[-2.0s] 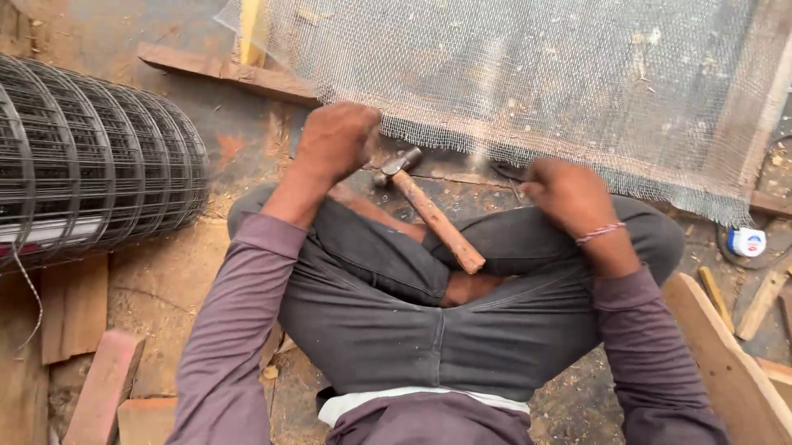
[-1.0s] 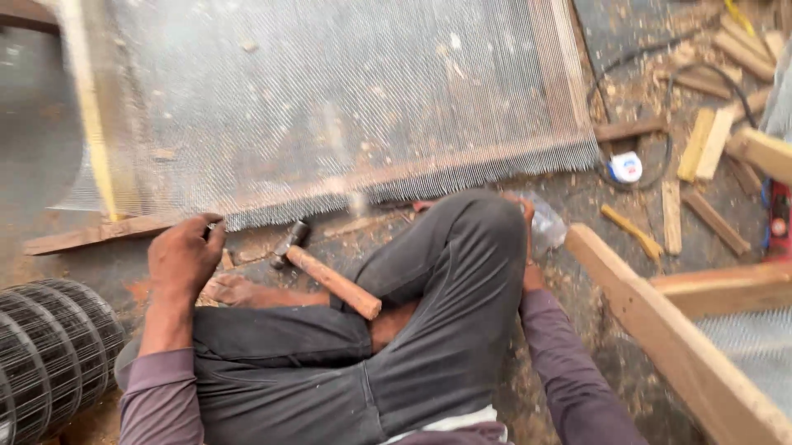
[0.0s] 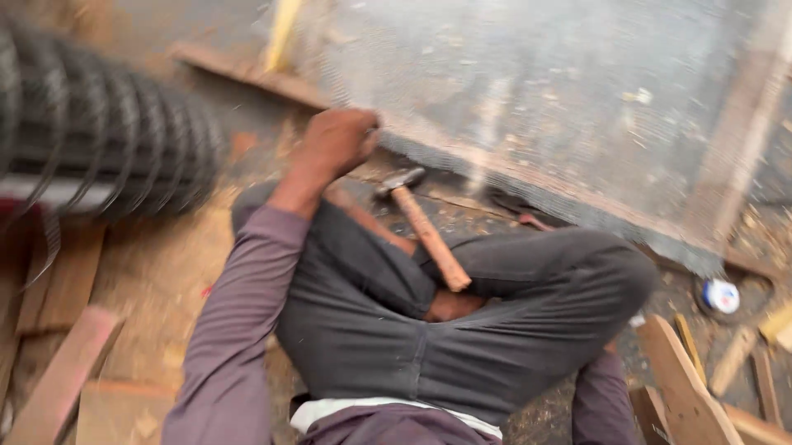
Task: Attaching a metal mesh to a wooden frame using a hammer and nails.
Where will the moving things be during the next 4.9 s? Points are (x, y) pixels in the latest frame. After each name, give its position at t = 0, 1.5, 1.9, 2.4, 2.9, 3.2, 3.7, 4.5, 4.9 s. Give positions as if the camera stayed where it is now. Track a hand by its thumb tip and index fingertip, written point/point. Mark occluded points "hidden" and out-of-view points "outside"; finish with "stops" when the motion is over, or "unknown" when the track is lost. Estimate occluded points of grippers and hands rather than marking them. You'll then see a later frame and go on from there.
left hand: (375, 135)/(372, 127) (313, 107)/(302, 100) (299, 92)/(272, 120) (302, 96)/(287, 106) (315, 108)/(285, 98) (320, 102)/(299, 110) (318, 106)/(315, 114) (294, 101)/(298, 98) (293, 101)/(298, 108)
right hand: (660, 305)/(666, 298) (631, 261)/(639, 262) (710, 234)/(713, 223) (483, 125)/(486, 128) (344, 154)/(341, 140) (338, 160)/(338, 149) (347, 92)/(348, 82) (312, 70)/(315, 67) (309, 75)/(318, 72)

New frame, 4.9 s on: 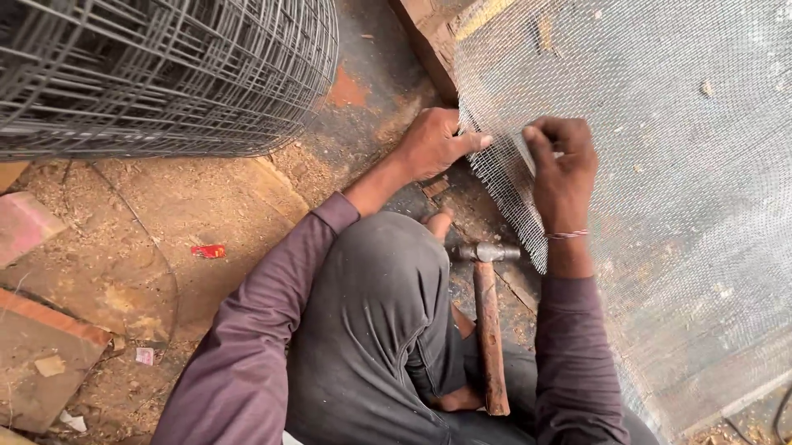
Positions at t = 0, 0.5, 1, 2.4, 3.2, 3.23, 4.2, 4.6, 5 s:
ball-peen hammer with wooden handle: (489, 326) (489, 326) (489, 326) (489, 326) (489, 326) (490, 325) (525, 267) (515, 249) (531, 248)
small metal nail: (525, 131) (512, 129) (504, 128) (504, 153) (501, 149) (501, 148) (493, 152) (492, 161) (489, 159)
left hand: (490, 140)/(480, 139) (491, 142)/(470, 150) (489, 141)/(474, 144) (503, 147)/(502, 144) (501, 151)/(501, 144) (499, 150)/(499, 143) (493, 160)/(495, 148) (489, 163)/(493, 154) (488, 164)/(491, 157)
right hand: (529, 130)/(538, 133) (513, 122)/(520, 126) (509, 120)/(514, 122) (506, 170)/(510, 153) (471, 258)/(485, 222) (468, 277)/(486, 241) (505, 284)/(509, 269) (495, 263)/(500, 251) (505, 266)/(511, 256)

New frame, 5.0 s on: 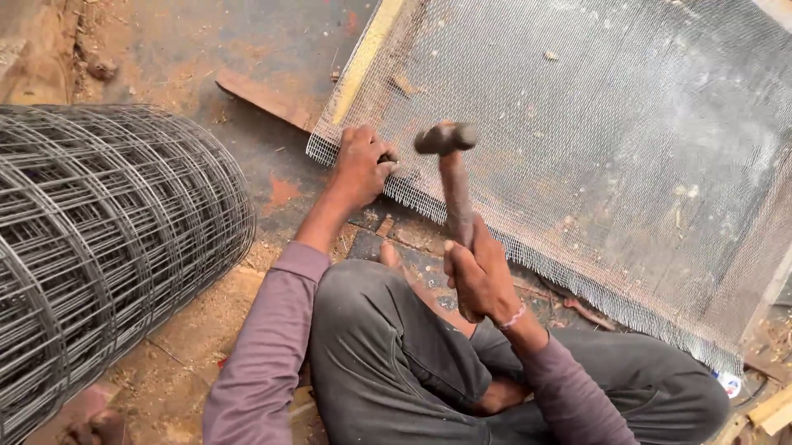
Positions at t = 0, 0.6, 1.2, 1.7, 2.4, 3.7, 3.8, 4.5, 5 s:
ball-peen hammer with wooden handle: (458, 216) (442, 224) outside (492, 201) (451, 212) (460, 203) (433, 212) (429, 202) (484, 328)
left hand: (397, 167)/(395, 159) (390, 172)/(390, 161) (370, 158)/(379, 119) (372, 174)/(378, 141) (366, 176)/(382, 148) (363, 162)/(377, 151) (362, 162)/(376, 150) (358, 163)/(377, 151) (369, 164)/(361, 156)
right hand: (450, 242)/(453, 229) (440, 245)/(439, 228) (790, 208)/(771, 185) (474, 238)/(476, 221) (445, 238)/(446, 226) (447, 241)/(454, 220) (436, 238)/(443, 215) (435, 240)/(449, 218) (491, 359)/(499, 342)

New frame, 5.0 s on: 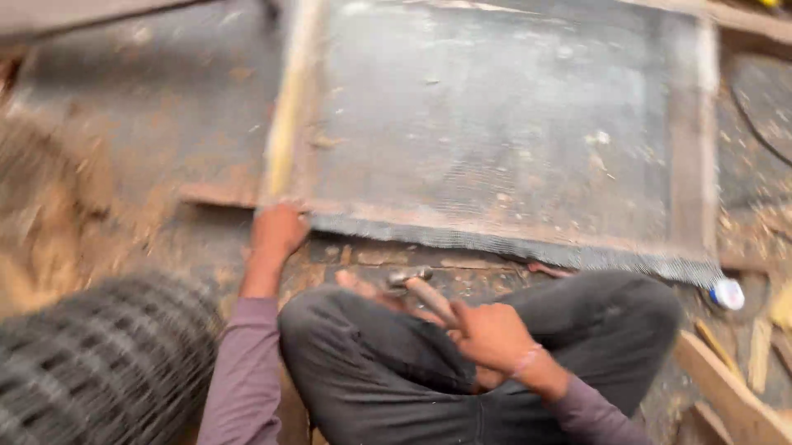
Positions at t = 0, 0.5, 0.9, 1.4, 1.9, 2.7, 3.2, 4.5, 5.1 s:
left hand: (295, 215)/(289, 212) (276, 213)/(278, 199) (279, 219)/(280, 197) (275, 223)/(278, 202) (267, 220)/(267, 205) (257, 205)/(250, 215) (242, 195)/(243, 210) (233, 197)/(244, 192) (233, 197)/(243, 193)
right hand: (449, 328)/(455, 311) (646, 334)/(653, 321) (624, 303)/(625, 292) (586, 292)/(593, 283) (605, 304)/(616, 295) (570, 235)/(577, 220) (486, 140)/(491, 121) (255, 181)/(261, 177) (251, 185)/(259, 182)

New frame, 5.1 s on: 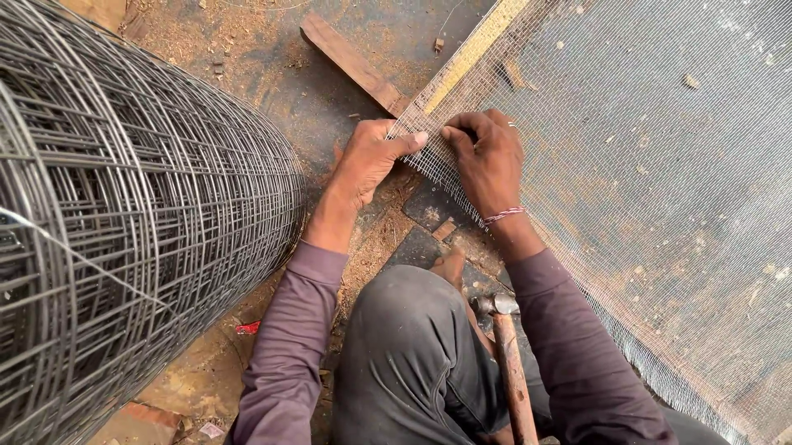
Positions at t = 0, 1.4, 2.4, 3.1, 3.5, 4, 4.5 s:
ball-peen hammer with wooden handle: (514, 377) (514, 377) (514, 377) (551, 358) (526, 229) (497, 196) (516, 200)
small metal nail: (441, 131) (436, 123) (437, 115) (438, 112) (438, 113) (436, 113) (431, 113)
left hand: (424, 138)/(429, 132) (427, 125)/(433, 109) (438, 124)/(435, 115) (439, 119)/(435, 111) (432, 117)/(433, 109) (432, 122)/(430, 106) (432, 121)/(428, 112)
right hand: (445, 132)/(453, 132) (446, 127)/(454, 124) (462, 192)/(455, 171) (527, 362)/(544, 310) (500, 261)/(519, 239) (476, 213)/(496, 194) (479, 220)/(500, 201)

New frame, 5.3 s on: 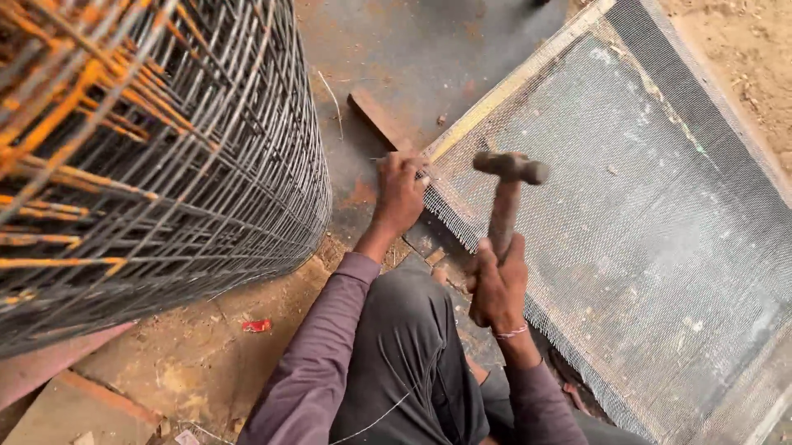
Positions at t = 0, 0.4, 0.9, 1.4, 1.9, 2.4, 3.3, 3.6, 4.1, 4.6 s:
ball-peen hammer with wooden handle: (501, 231) (474, 235) (476, 241) (488, 244) (497, 244) (472, 243) (465, 236) (453, 239) (500, 376) (492, 433)
left hand: (430, 180)/(429, 168) (422, 178)/(415, 152) (416, 180)/(412, 159) (416, 183)/(410, 159) (417, 182)/(407, 161) (413, 185)/(412, 162) (411, 184)/(409, 159) (411, 186)/(409, 161) (420, 159)/(402, 138) (429, 170)/(406, 132)
right hand: (482, 242)/(492, 245) (466, 237)/(472, 240) (466, 242)/(471, 248) (468, 247)/(472, 248) (479, 240)/(482, 245) (469, 239)/(473, 245) (461, 249)/(481, 239) (450, 253)/(469, 248) (503, 420)/(508, 369) outside

